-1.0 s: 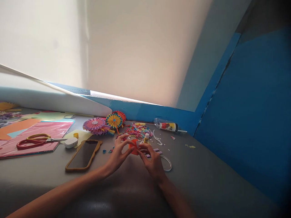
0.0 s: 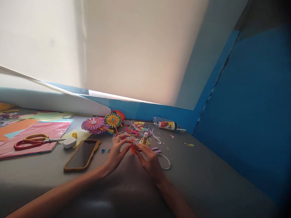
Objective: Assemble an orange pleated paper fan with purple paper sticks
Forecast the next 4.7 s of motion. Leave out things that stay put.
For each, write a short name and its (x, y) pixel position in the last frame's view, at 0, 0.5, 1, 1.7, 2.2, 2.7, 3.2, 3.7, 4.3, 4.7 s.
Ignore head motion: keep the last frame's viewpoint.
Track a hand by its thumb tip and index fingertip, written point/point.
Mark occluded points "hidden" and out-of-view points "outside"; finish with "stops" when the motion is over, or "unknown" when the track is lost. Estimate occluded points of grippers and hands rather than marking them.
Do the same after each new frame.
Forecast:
orange pleated paper fan: (133, 148) (134, 151) (133, 151) (132, 153) (133, 153) (134, 152) (135, 152) (134, 148) (131, 156) (134, 144)
left hand: (131, 145)/(133, 144) (132, 146)/(134, 148) (133, 149)/(133, 149) (133, 149)/(133, 150) (133, 149)/(133, 150) (135, 151)/(133, 153) (133, 147)/(135, 147) (129, 145)/(131, 144) (135, 152)/(137, 150) (132, 144)/(132, 140)
right hand: (138, 151)/(134, 144) (140, 152)/(132, 145) (140, 153)/(132, 145) (141, 156)/(132, 144) (141, 154)/(132, 146) (147, 146)/(142, 139) (165, 135)/(163, 131) (138, 153)/(138, 146) (141, 150)/(135, 149) (132, 149)/(131, 134)

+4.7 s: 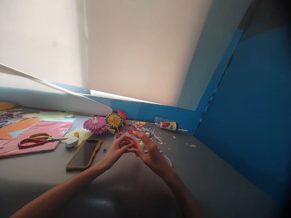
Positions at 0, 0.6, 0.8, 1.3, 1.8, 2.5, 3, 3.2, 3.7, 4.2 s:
orange pleated paper fan: (135, 144) (137, 140) (137, 139) (137, 142) (137, 138) (126, 143) (128, 144) (131, 136) (134, 149) (137, 155)
left hand: (133, 144)/(134, 140) (132, 143)/(134, 140) (130, 143)/(135, 137) (133, 146)/(135, 143) (133, 144)/(135, 147) (129, 142)/(131, 143) (130, 143)/(132, 145) (131, 144)/(132, 145) (130, 142)/(132, 145) (133, 146)/(133, 149)
right hand: (133, 149)/(132, 134) (147, 142)/(140, 139) (145, 141)/(140, 139) (146, 143)/(140, 139) (146, 139)/(135, 129) (138, 146)/(129, 140) (137, 147)/(129, 142) (145, 138)/(139, 134) (148, 139)/(146, 128) (139, 149)/(138, 147)

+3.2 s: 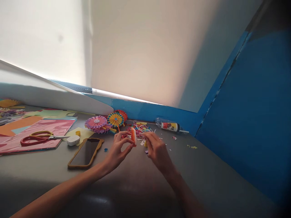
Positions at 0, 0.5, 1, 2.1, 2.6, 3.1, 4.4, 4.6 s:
orange pleated paper fan: (133, 136) (136, 149) (139, 155) (137, 152) (135, 154) (133, 152) stops
right hand: (147, 138)/(141, 134) (150, 140)/(148, 129) (141, 149)/(140, 148) (142, 150)/(135, 141) (143, 147)/(139, 136) (140, 148)/(142, 134) (140, 148)/(132, 143) (139, 149)/(132, 144)

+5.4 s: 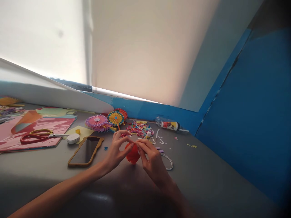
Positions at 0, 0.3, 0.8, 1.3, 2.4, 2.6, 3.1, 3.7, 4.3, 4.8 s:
orange pleated paper fan: (133, 153) (134, 147) (139, 143) (140, 138) (143, 152) (141, 151) (140, 150) (140, 153) (137, 152) (137, 151)
white tape backing strip: hidden (138, 140) (145, 137) (159, 132) (174, 142) stops
left hand: (133, 143)/(133, 145) (133, 142)/(133, 144) (130, 137)/(132, 138) (125, 135)/(126, 137) (133, 140)/(134, 142) (132, 140)/(135, 143) (131, 139)/(133, 141) (139, 152)/(139, 135) (138, 147)/(134, 135) (137, 146)/(135, 135)
right hand: (140, 147)/(133, 143) (142, 146)/(135, 141) (151, 139)/(148, 135) (173, 135)/(171, 132) (151, 142)/(149, 129) (147, 146)/(145, 133) (137, 155)/(144, 136) (142, 154)/(146, 140) (148, 151)/(144, 147) (146, 151)/(148, 139)

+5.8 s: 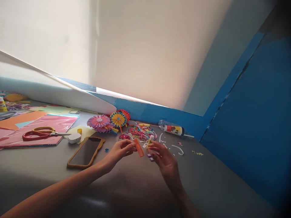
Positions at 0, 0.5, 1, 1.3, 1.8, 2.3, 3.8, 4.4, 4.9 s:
orange pleated paper fan: (139, 148) (140, 153) (138, 148) (138, 147) (136, 143) (135, 143) (139, 144) (134, 142) (132, 134)
purple paper stick: (152, 159) (153, 157) (147, 158) (149, 143) (139, 143) (138, 144) (141, 149) (137, 149) (134, 150)
left hand: (136, 144)/(138, 146) (139, 149)/(139, 150) (136, 144)/(136, 144) (136, 143)/(135, 144) (135, 140)/(134, 140) (133, 139)/(133, 140) (136, 143)/(138, 141) (135, 144)/(136, 141) (127, 132)/(132, 130)
right hand: (152, 153)/(151, 143) (157, 158)/(152, 158) (147, 149)/(147, 147) (149, 144)/(147, 140) (142, 149)/(142, 138) (142, 150)/(141, 139) (142, 150)/(144, 146) (140, 152)/(139, 151) (144, 158)/(140, 147)

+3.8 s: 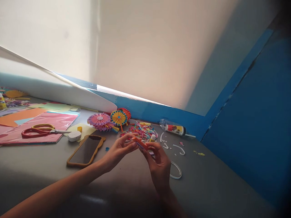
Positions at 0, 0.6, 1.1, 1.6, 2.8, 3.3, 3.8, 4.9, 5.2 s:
orange pleated paper fan: (140, 144) (136, 141) (133, 133) (137, 140) (136, 141) (136, 142) (136, 141) (136, 142) (138, 144)
purple paper stick: (143, 149) (139, 149) (136, 149) (134, 152) (136, 151) (137, 153) (138, 154) hidden hidden
purple paper stick: (152, 154) (152, 154) (152, 154) (152, 152) (141, 142) (140, 143) (142, 148) hidden hidden
left hand: (138, 143)/(139, 140) (137, 143)/(138, 140) (128, 131)/(133, 129) (134, 138)/(137, 135) (137, 141)/(137, 137) (138, 142)/(137, 139) (137, 142)/(136, 139) (137, 143)/(137, 141) (137, 144)/(137, 140)
right hand: (144, 150)/(146, 145) (142, 152)/(141, 151) (146, 158)/(142, 147) (156, 154)/(150, 155) (141, 140)/(138, 135) (140, 142)/(138, 137) (140, 143)/(137, 138) (137, 145)/(138, 139) (140, 146)/(141, 143)

